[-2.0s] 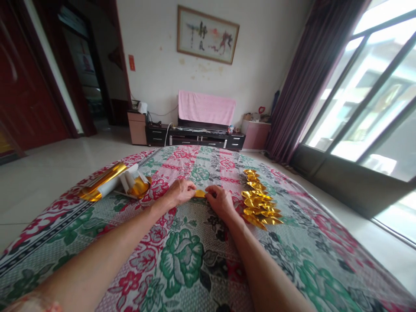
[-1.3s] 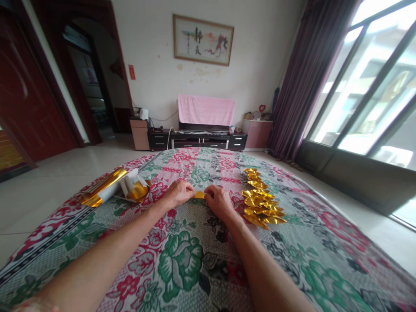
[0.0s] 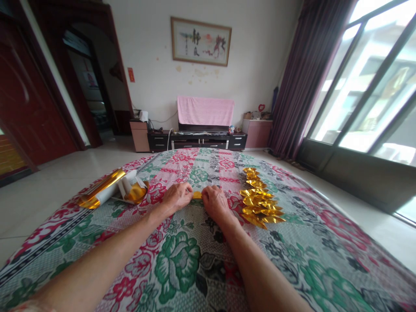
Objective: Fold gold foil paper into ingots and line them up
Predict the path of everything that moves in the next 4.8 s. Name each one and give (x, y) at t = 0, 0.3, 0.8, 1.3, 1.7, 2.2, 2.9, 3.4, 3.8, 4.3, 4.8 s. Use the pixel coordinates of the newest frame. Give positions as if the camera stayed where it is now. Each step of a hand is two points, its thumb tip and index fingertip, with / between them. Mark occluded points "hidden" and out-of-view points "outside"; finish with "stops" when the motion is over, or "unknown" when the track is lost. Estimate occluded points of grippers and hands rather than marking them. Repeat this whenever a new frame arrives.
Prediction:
left hand: (191, 194)/(192, 194) (190, 195)/(192, 194) (191, 194)/(193, 195) (191, 194)/(195, 194) (189, 194)/(195, 195) (198, 194)/(195, 195) (187, 197)/(194, 195) (190, 192)/(192, 195) (189, 186)/(193, 188) (195, 184)/(196, 186) (193, 183)/(195, 185)
right hand: (205, 194)/(202, 195) (205, 194)/(200, 197) (198, 193)/(201, 198) (203, 195)/(200, 197) (205, 195)/(201, 197) (206, 195)/(201, 197) (207, 195)/(201, 197) (206, 198)/(201, 195) (205, 190)/(200, 189) (202, 188)/(199, 186) (202, 182)/(198, 184)

